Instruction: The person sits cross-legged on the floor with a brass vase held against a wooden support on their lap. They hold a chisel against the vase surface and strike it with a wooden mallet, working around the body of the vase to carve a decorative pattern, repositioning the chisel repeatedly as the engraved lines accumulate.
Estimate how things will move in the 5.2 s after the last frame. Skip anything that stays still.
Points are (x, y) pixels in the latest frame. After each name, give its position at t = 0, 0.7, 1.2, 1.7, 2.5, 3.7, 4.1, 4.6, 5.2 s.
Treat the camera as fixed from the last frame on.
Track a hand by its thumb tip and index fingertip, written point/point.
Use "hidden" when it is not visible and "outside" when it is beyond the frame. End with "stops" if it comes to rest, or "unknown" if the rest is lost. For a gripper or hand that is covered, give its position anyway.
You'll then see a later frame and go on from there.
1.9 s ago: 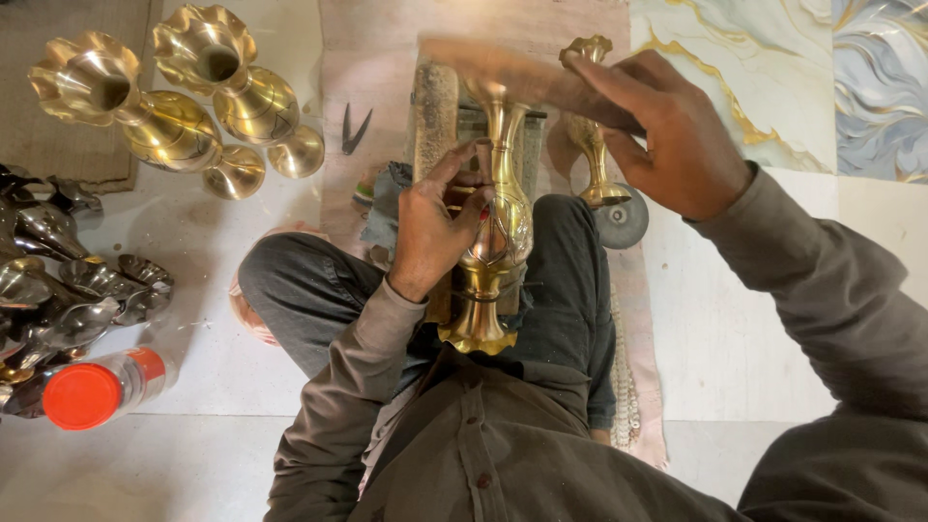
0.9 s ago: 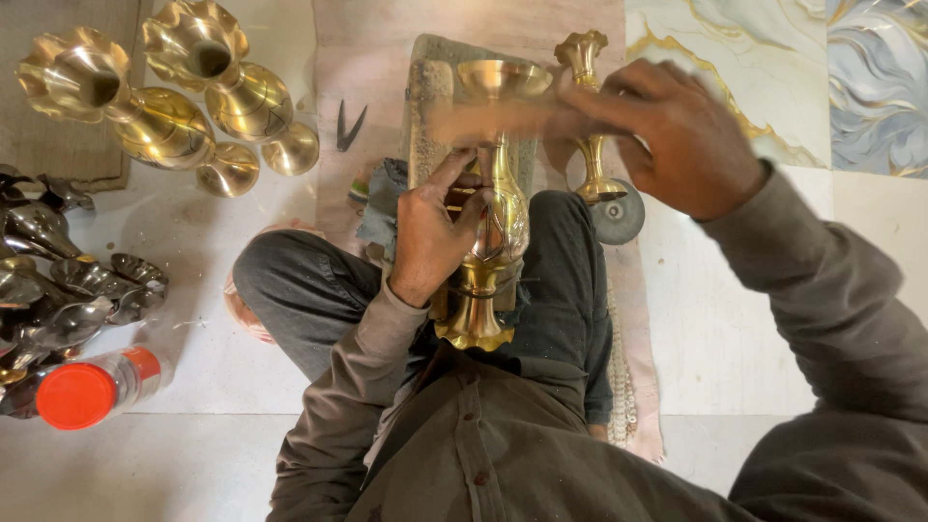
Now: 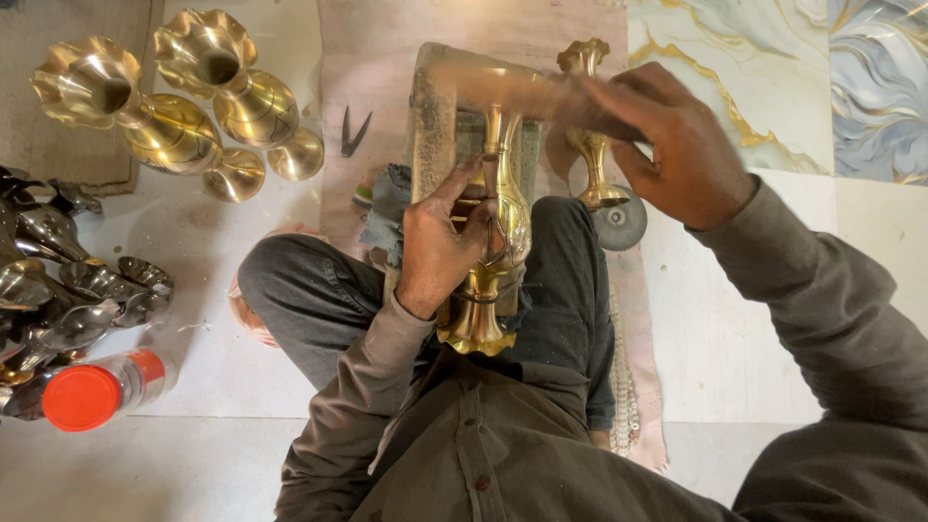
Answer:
wooden stick mallet: (558, 99) (559, 100) (571, 109) (568, 124) (576, 143) (594, 150) (586, 157) (633, 334) (623, 443)
small engraving chisel: (489, 186) (489, 189) (486, 192) (482, 196) (483, 199) (482, 205) (460, 211) (335, 187) (363, 203)
left hand: (490, 208)/(480, 155) (490, 214)/(481, 161) (489, 215)/(478, 166) (485, 220)/(473, 170) (485, 222)/(472, 170) (485, 227)/(472, 178) (471, 218)/(459, 179) (349, 187)/(312, 159) (374, 205)/(341, 176)
right hand: (627, 141)/(584, 76) (624, 144)/(598, 85) (625, 143)/(591, 85) (625, 140)/(580, 97) (625, 134)/(578, 121) (637, 152)/(599, 134) (649, 169)/(615, 134) (598, 335)/(609, 354) (604, 379)/(580, 394)

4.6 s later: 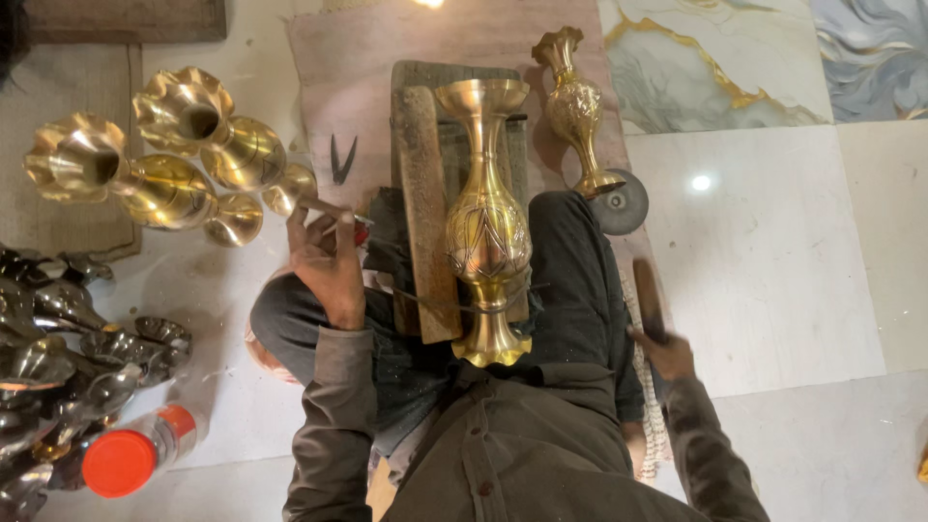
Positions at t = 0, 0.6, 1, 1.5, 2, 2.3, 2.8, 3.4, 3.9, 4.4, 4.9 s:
engraved brass vase with fluted rim: (487, 226) (487, 226) (487, 226) (487, 226) (494, 232) (483, 232) (481, 234) (476, 245) stops
wooden stick mallet: (652, 312) (660, 423) (684, 415) (684, 382) (571, 262) (532, 247) (534, 245) (570, 254) (562, 259) (593, 205) (607, 240)
small engraving chisel: (334, 212) (363, 223) (377, 228) (383, 230) (432, 174) (437, 171) (444, 178) (492, 210) (491, 207) (498, 209) (515, 224)
left hand: (347, 210)/(307, 188) (375, 223)/(338, 200) (387, 231)/(354, 207) (393, 229)/(361, 205) (438, 175)/(422, 147) (447, 167)/(432, 128) (453, 193)/(436, 151) (491, 232)/(492, 173) (484, 229)/(499, 171) (486, 229)/(509, 177) (499, 236)/(531, 197)
right hand: (617, 319)/(631, 336) (630, 362)/(608, 380) (645, 371)/(630, 395) (652, 364)/(645, 377) (534, 302)/(555, 259) (498, 288)/(524, 266) (504, 285)/(508, 274) (569, 306)/(576, 252) (587, 290)/(576, 234) (623, 241)/(615, 186) (615, 277)/(625, 232)

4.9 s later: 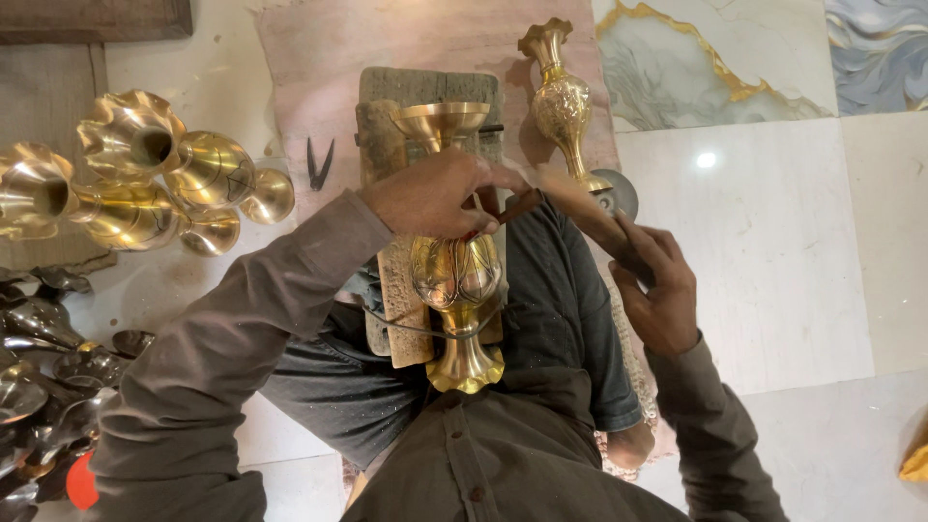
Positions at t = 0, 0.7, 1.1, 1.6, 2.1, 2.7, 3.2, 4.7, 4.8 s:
wooden stick mallet: (603, 228) (631, 297) (569, 295) (590, 282) (618, 249) (591, 167) (553, 126) (576, 111) (576, 115)
small engraving chisel: (509, 213) (524, 242) (529, 232) (527, 238) (522, 222) (503, 186) (476, 176) (471, 166) (471, 166)
left hand: (492, 226)/(526, 185) (498, 250)/(539, 237) (506, 242)/(550, 218) (502, 245)/(544, 234) (503, 233)/(538, 210) (496, 208)/(509, 173) (478, 196)/(474, 162) (470, 190)/(468, 138) (471, 191)/(473, 141)
right hand: (611, 266)/(621, 220) (606, 316)/(639, 284) (574, 333)/(584, 286) (592, 321)/(604, 283) (614, 286)/(634, 248) (616, 205)/(607, 148) (602, 132)/(559, 101) (607, 145)/(590, 86) (605, 150)/(580, 98)

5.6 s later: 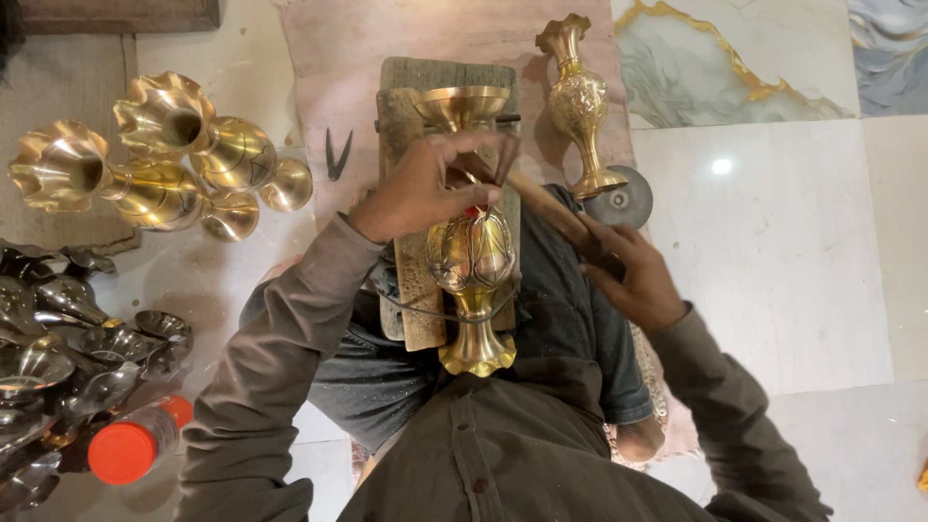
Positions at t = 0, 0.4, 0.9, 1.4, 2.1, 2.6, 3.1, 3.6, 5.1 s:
wooden stick mallet: (570, 228) (569, 236) (612, 201) (658, 227) (639, 268) (621, 198) (605, 145) (579, 114) (588, 119)
small engraving chisel: (500, 170) (506, 180) (518, 188) (532, 208) (535, 224) (529, 195) (508, 174) (489, 168) (501, 173)
left hand: (497, 195)/(507, 135) (497, 204)/(518, 144) (505, 210)/(535, 166) (510, 223)/(551, 190) (510, 231)/(555, 212) (509, 211)/(545, 174) (501, 194)/(511, 152) (491, 192)/(485, 150) (500, 197)/(496, 153)
right hand: (585, 265)/(584, 214) (586, 268)/(584, 215) (627, 245)/(640, 199) (621, 280)/(656, 232) (622, 297)/(643, 256) (652, 241)/(660, 191) (652, 171)/(639, 120) (636, 139)/(606, 83) (643, 147)/(615, 83)

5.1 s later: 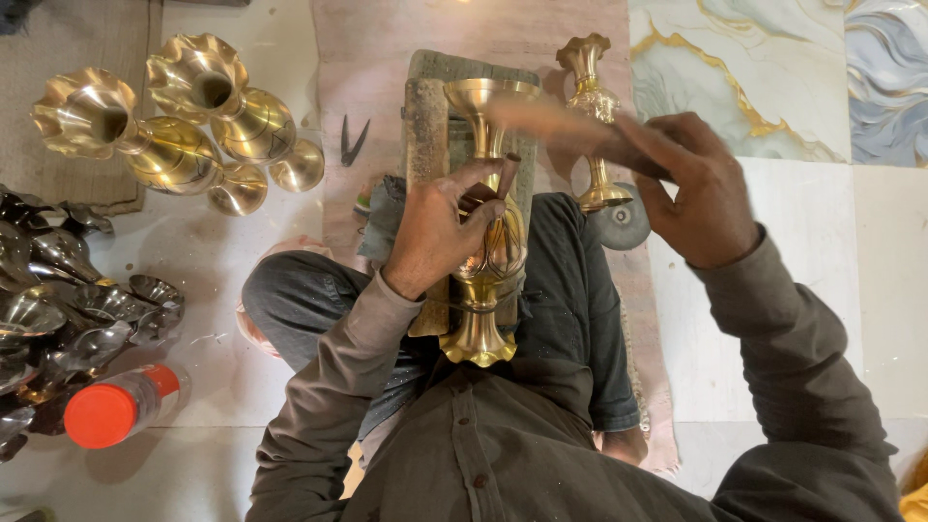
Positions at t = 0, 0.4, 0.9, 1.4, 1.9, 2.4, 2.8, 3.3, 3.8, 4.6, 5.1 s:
wooden stick mallet: (594, 139) (590, 150) (597, 132) (576, 151) (590, 143) (611, 124) (597, 139) (607, 157) (599, 172) (641, 155) (570, 223)
small engraving chisel: (505, 183) (504, 188) (500, 190) (500, 188) (505, 187) (506, 188) (504, 194) (503, 198) (504, 203) (504, 209) (413, 173)
left hand: (501, 206)/(502, 163) (501, 212)/(504, 170) (496, 210)/(502, 159) (499, 211)/(501, 167) (501, 209)/(503, 164) (502, 211)/(506, 165) (499, 215)/(502, 170) (499, 221)/(502, 179) (501, 224)/(506, 182) (497, 230)/(505, 186) (424, 172)/(393, 145)
right hand: (644, 172)/(623, 108) (637, 176)/(613, 121) (624, 183)/(629, 115) (629, 174)/(603, 121) (634, 181)/(620, 116) (634, 181)/(626, 128) (639, 185)/(623, 119) (636, 195)/(610, 136) (638, 201)/(620, 151) (636, 216)/(644, 167) (539, 240)/(536, 223)

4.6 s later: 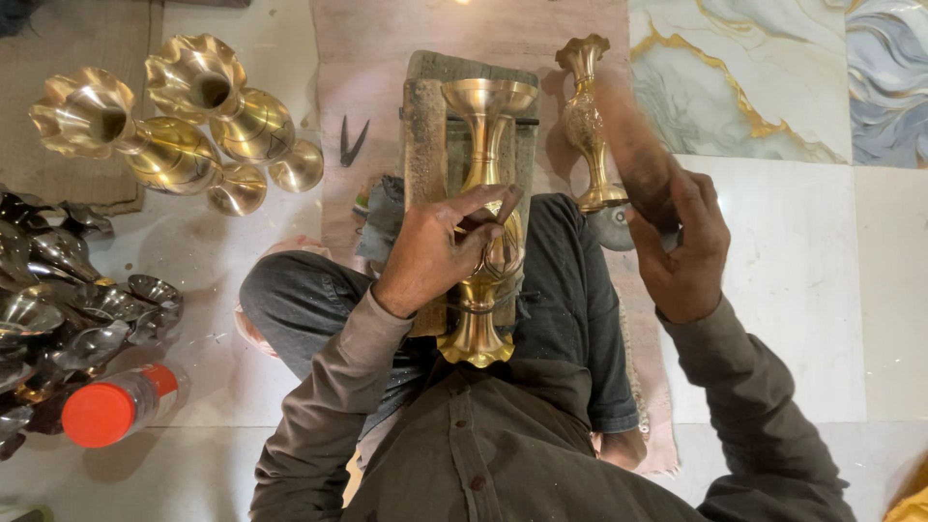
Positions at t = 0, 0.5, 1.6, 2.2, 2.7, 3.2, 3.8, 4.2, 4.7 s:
wooden stick mallet: (641, 157) (571, 224) (528, 218) (552, 232) (592, 267) (566, 303) (562, 300) (571, 302) (613, 292)
small engraving chisel: (505, 210) (414, 174) (410, 182) (420, 194) (517, 222) (525, 238) (530, 246) stops
left hand: (498, 232)/(505, 188) (424, 173)/(394, 146) (425, 170)/(390, 151) (435, 185)/(404, 168) (499, 239)/(535, 196) (501, 247)/(554, 225) (491, 251)/(553, 236) stops
right hand: (636, 217)/(644, 168) (540, 241)/(536, 224) (495, 271)/(518, 223) (508, 271)/(513, 244) (579, 313)/(600, 269) (562, 340)/(585, 292) (564, 341)/(577, 295) (578, 340)/(588, 292) (602, 330)/(625, 296)

